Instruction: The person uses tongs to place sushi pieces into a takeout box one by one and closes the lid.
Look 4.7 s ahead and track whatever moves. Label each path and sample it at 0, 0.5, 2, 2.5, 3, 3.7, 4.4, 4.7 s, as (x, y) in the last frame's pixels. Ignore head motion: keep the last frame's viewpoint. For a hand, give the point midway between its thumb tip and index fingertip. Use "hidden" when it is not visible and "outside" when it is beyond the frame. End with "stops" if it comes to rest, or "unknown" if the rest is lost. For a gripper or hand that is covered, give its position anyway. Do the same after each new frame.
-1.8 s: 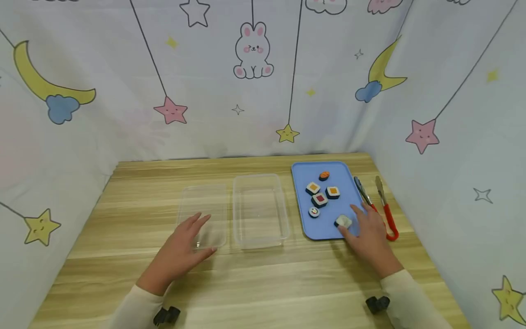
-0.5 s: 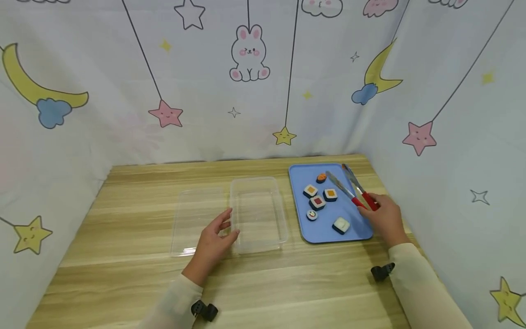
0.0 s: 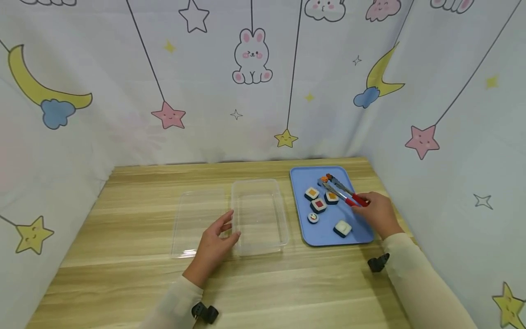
red-handled metal tongs: (344, 192) (345, 192) (339, 186) (285, 190) (268, 195) (280, 191) (359, 209) (358, 209)
small orange roe sushi: (323, 180) (322, 181) (313, 175) (259, 185) (244, 195) (244, 200) stops
right hand: (348, 201) (350, 201) (343, 195) (295, 197) (274, 199) (288, 194) (361, 215) (361, 216)

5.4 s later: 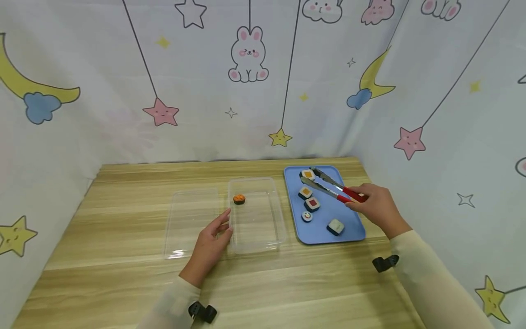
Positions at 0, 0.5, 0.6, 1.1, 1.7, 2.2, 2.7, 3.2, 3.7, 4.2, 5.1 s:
red-handled metal tongs: (334, 187) (285, 196) (281, 197) (273, 198) (319, 190) (339, 213) (341, 213) (334, 199) (285, 205) (270, 211) (312, 186)
square sushi roll with orange center: (307, 175) (258, 192) (254, 196) (251, 203) stops
square sushi roll with red center: (312, 204) (312, 204) (312, 204) (312, 204) (312, 204) (312, 204) (315, 203) (306, 187) (255, 201) (242, 215) (241, 217)
right hand: (341, 197) (294, 200) (289, 202) (281, 200) (324, 197) (344, 219) (345, 221) (341, 207) (293, 208) (277, 211) (317, 193)

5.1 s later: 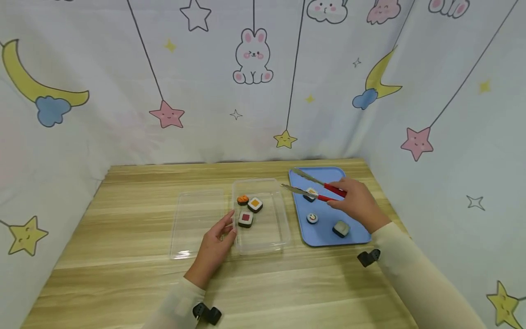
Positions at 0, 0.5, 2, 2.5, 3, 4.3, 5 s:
red-handled metal tongs: (316, 187) (336, 201) (303, 207) (285, 210) (282, 211) (340, 225) (329, 205)
square sushi roll with yellow-orange center: (310, 195) (310, 195) (269, 203) (258, 215) (261, 220) stops
small round white sushi roll: (312, 218) (312, 218) (312, 218) (312, 218) (312, 218) (313, 216) (299, 194)
right hand: (322, 194) (342, 208) (312, 210) (294, 210) (291, 211) (347, 231) (336, 213)

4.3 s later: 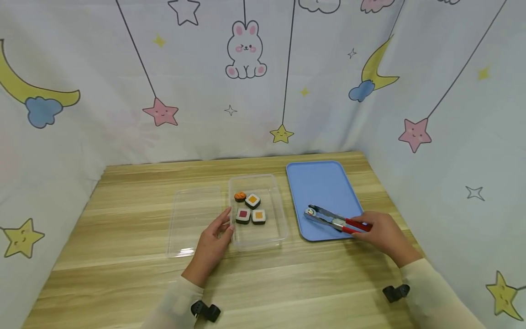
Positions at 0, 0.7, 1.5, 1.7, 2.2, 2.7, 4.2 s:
red-handled metal tongs: (339, 220) (326, 200) (268, 220) (267, 220) (295, 207) (367, 224) (288, 202)
small round white sushi roll: (311, 212) (296, 190) (241, 228) stops
square sushi roll with pale green center: (339, 225) (339, 225) (339, 225) (339, 225) (339, 225) (339, 225) (259, 206)
right hand: (345, 227) (334, 208) (276, 218) (274, 219) (304, 210) (372, 232) (299, 204)

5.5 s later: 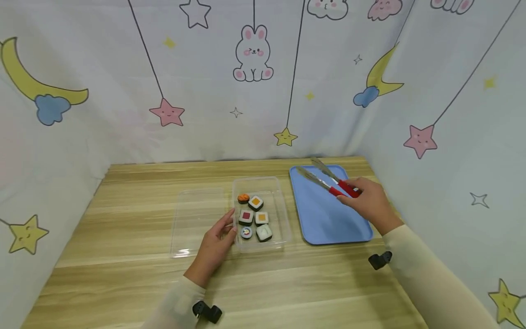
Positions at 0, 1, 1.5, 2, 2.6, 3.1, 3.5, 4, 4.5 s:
red-handled metal tongs: (331, 182) (374, 203) (375, 212) stops
clear plastic box lid: (200, 222) (200, 222) (200, 222) (200, 222) (200, 222) (197, 222) (195, 216) (193, 201) (201, 189)
left hand: (232, 218) (234, 216) (219, 208) (178, 204) (177, 207) (176, 208) (173, 204) (167, 191) (166, 171)
right hand: (334, 191) (372, 213) (371, 201) (266, 183) (209, 202) (204, 210) (208, 199) (209, 192) (220, 167)

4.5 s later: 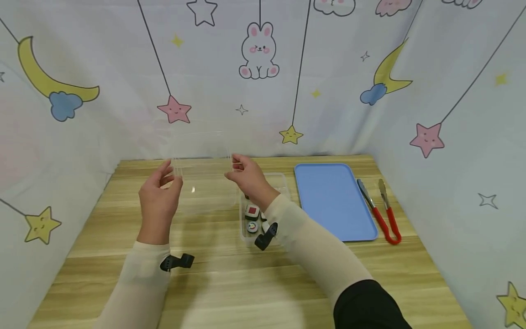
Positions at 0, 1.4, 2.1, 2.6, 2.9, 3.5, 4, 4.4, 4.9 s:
clear plastic box lid: (205, 185) (239, 162) (256, 173) (261, 185) (264, 193) (267, 204) stops
left hand: (173, 166) (208, 166) (221, 177) (229, 190) (233, 199) (237, 207) (238, 210) (241, 207) (244, 199)
right hand: (225, 164) (263, 155) (274, 169) (280, 181) (285, 191) (288, 201) (287, 205) (282, 203) (279, 193)

